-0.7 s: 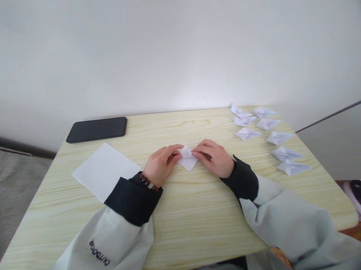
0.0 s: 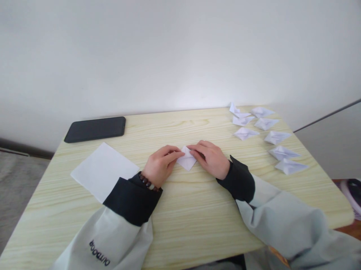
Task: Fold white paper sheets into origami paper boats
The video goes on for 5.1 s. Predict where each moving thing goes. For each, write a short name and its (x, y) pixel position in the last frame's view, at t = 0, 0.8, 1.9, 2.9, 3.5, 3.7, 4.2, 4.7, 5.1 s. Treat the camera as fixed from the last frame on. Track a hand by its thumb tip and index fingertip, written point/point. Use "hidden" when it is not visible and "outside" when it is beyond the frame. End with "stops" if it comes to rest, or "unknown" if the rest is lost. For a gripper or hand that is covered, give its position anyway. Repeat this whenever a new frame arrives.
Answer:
left hand: (177, 156)/(185, 155) (177, 158)/(188, 157) (174, 160)/(187, 159) (177, 159)/(184, 160) (178, 161)/(179, 160) (178, 156)/(177, 147) (177, 155)/(180, 152) stops
right hand: (191, 151)/(186, 149) (190, 150)/(191, 152) (200, 154)/(189, 149) (196, 154)/(191, 150) (194, 152)/(189, 149) (192, 154)/(189, 150) stops

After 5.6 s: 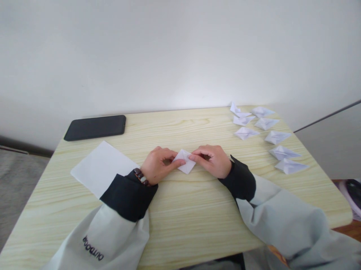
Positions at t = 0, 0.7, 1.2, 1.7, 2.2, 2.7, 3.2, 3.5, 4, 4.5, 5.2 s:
folded white origami paper: (186, 161) (189, 156) (186, 150) (186, 160) (187, 162) (187, 162) (187, 163) (187, 163) (187, 163) (186, 162) (188, 157)
left hand: (185, 161)/(184, 162) (181, 158)/(184, 157) (179, 151)/(178, 150) (181, 158)/(180, 150) (183, 164)/(181, 158) (179, 159)/(182, 157) (178, 159)/(180, 160) (179, 161)/(181, 159) (174, 166)/(182, 162) (182, 161)/(180, 156) (184, 155)/(185, 154)
right hand: (190, 157)/(190, 161) (196, 150)/(192, 154) (197, 151)/(189, 151) (190, 156)/(191, 156) (192, 158)/(192, 156) (195, 157)/(188, 156) (196, 158)/(189, 159) (195, 159)/(189, 158) (201, 163)/(190, 159) (192, 161)/(191, 156) (193, 157)/(195, 160)

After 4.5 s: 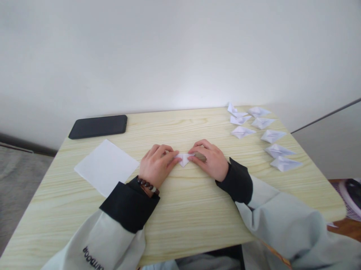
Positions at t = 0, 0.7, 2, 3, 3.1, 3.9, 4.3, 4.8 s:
right hand: (189, 158)/(189, 154) (190, 153)/(192, 158) (189, 158)/(190, 160) (192, 157)/(191, 157) (192, 157)/(190, 157) (194, 157)/(188, 157) (194, 157)/(188, 155) (191, 159)/(189, 161)

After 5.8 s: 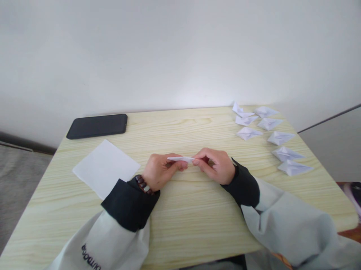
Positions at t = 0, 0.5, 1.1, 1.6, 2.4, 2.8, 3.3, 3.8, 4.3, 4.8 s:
folded white origami paper: (185, 160) (185, 161) (186, 167) (187, 166) (188, 163) (185, 159) (178, 150) (180, 154) stops
left hand: (187, 164)/(186, 166) (188, 166)/(187, 170) (184, 163)/(188, 176) (189, 169)/(191, 174) (184, 157)/(185, 166) (188, 160)/(188, 152) (180, 154)/(182, 144) (180, 158)/(184, 146) (181, 159)/(185, 148) (181, 161)/(185, 150)
right hand: (194, 162)/(194, 163) (193, 165)/(193, 169) (192, 170)/(197, 175) (193, 172)/(198, 177) (194, 167)/(200, 173) (184, 174)/(191, 171) (179, 161)/(184, 164) (180, 163)/(185, 167) stops

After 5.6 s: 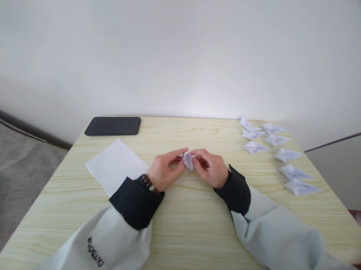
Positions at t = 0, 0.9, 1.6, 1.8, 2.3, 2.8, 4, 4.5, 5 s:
left hand: (185, 162)/(188, 149) (185, 159)/(185, 151) (183, 161)/(189, 150) (182, 160)/(189, 150) (184, 158)/(185, 148) (187, 156)/(186, 147) (190, 163)/(192, 161) (192, 165)/(192, 158) (191, 168)/(189, 171)
right hand: (194, 162)/(189, 156) (194, 160)/(191, 155) (191, 164)/(187, 158) (191, 165)/(188, 157) (195, 162)/(186, 158) (197, 161)/(187, 159) (195, 160)/(194, 162) (195, 158)/(194, 160) (194, 160)/(191, 162)

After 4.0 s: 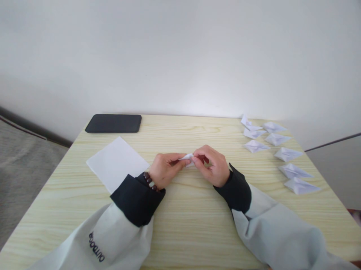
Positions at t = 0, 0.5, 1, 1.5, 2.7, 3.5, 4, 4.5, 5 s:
left hand: (191, 161)/(192, 159) (192, 163)/(192, 156) (192, 166)/(189, 169) (192, 165)/(189, 169) (184, 152)/(183, 154) (191, 160)/(189, 156) stops

